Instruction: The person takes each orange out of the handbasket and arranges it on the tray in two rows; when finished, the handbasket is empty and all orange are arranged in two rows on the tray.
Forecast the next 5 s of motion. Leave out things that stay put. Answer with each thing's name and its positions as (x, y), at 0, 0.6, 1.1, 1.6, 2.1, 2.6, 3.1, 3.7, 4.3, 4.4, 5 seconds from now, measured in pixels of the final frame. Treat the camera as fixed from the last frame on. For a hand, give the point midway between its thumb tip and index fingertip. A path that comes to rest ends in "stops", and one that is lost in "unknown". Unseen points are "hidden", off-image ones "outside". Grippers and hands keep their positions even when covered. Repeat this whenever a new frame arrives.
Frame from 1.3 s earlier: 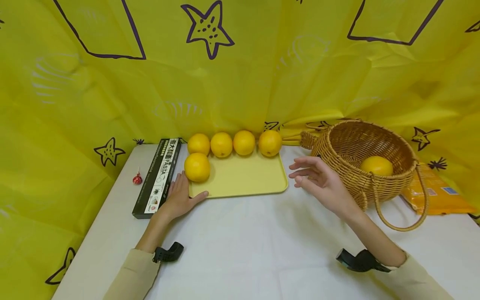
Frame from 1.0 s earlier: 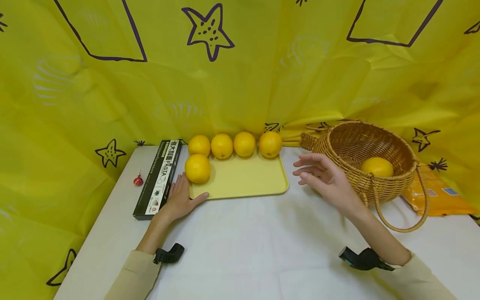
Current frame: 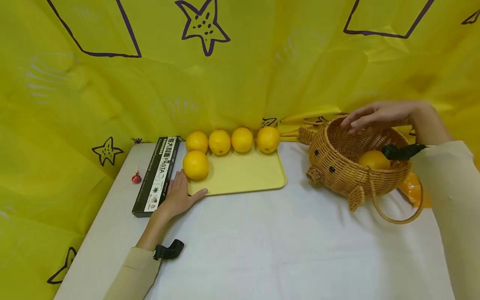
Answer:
orange: (374, 161) (374, 161) (374, 161) (365, 158) (363, 157) (361, 156) (357, 154) (351, 147) (348, 138) (349, 137) (353, 129)
right hand: (352, 126) (362, 121) unknown

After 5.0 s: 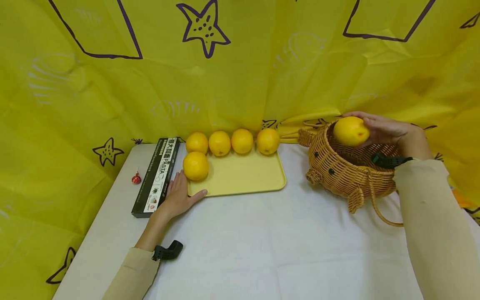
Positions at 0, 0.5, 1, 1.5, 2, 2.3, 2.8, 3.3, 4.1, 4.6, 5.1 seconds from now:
orange: (351, 131) (355, 131) (354, 131) (356, 131) (354, 132) (355, 133) (354, 135) (356, 115) (294, 114) (263, 133) (231, 148)
right hand: (356, 117) (360, 117) (359, 118) (360, 118) (358, 120) (358, 120) (357, 123) (360, 100) (297, 103) (263, 128) (228, 143)

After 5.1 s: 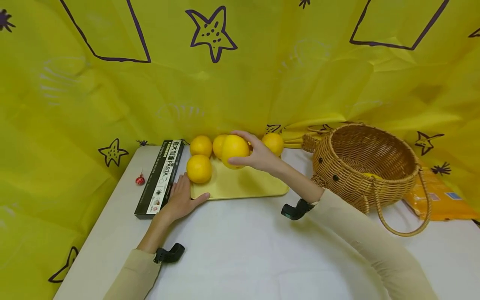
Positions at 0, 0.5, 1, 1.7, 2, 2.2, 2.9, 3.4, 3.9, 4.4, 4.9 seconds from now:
orange: (235, 152) (227, 164) (224, 167) stops
right hand: (233, 146) (224, 159) (223, 161) (224, 160) (225, 160) (231, 162) (345, 127) (374, 107) (361, 131) (359, 140) (353, 136)

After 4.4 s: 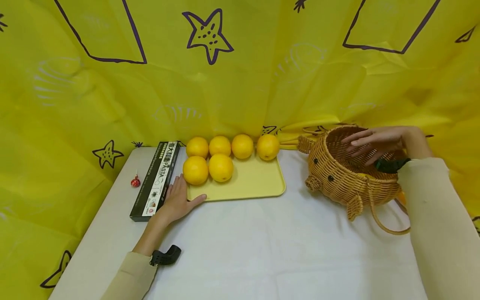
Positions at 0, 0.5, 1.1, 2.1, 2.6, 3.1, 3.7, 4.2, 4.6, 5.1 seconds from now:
orange: (362, 176) (362, 176) hidden hidden hidden (354, 171) (345, 160) (354, 132) (350, 118) (305, 144)
right hand: (353, 141) (347, 137) (333, 155) unknown

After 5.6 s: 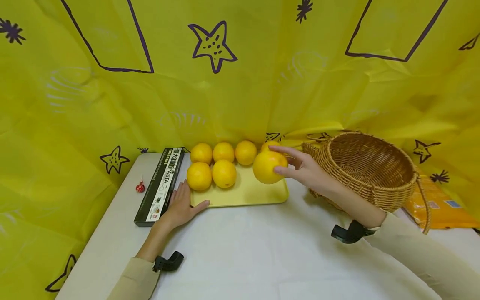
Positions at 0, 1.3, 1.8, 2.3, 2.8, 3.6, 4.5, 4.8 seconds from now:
orange: (270, 167) (252, 165) (251, 168) (249, 167) (251, 166) (249, 170) stops
right hand: (276, 158) (256, 162) (251, 166) (250, 163) (250, 160) (249, 167) (252, 168) (253, 168)

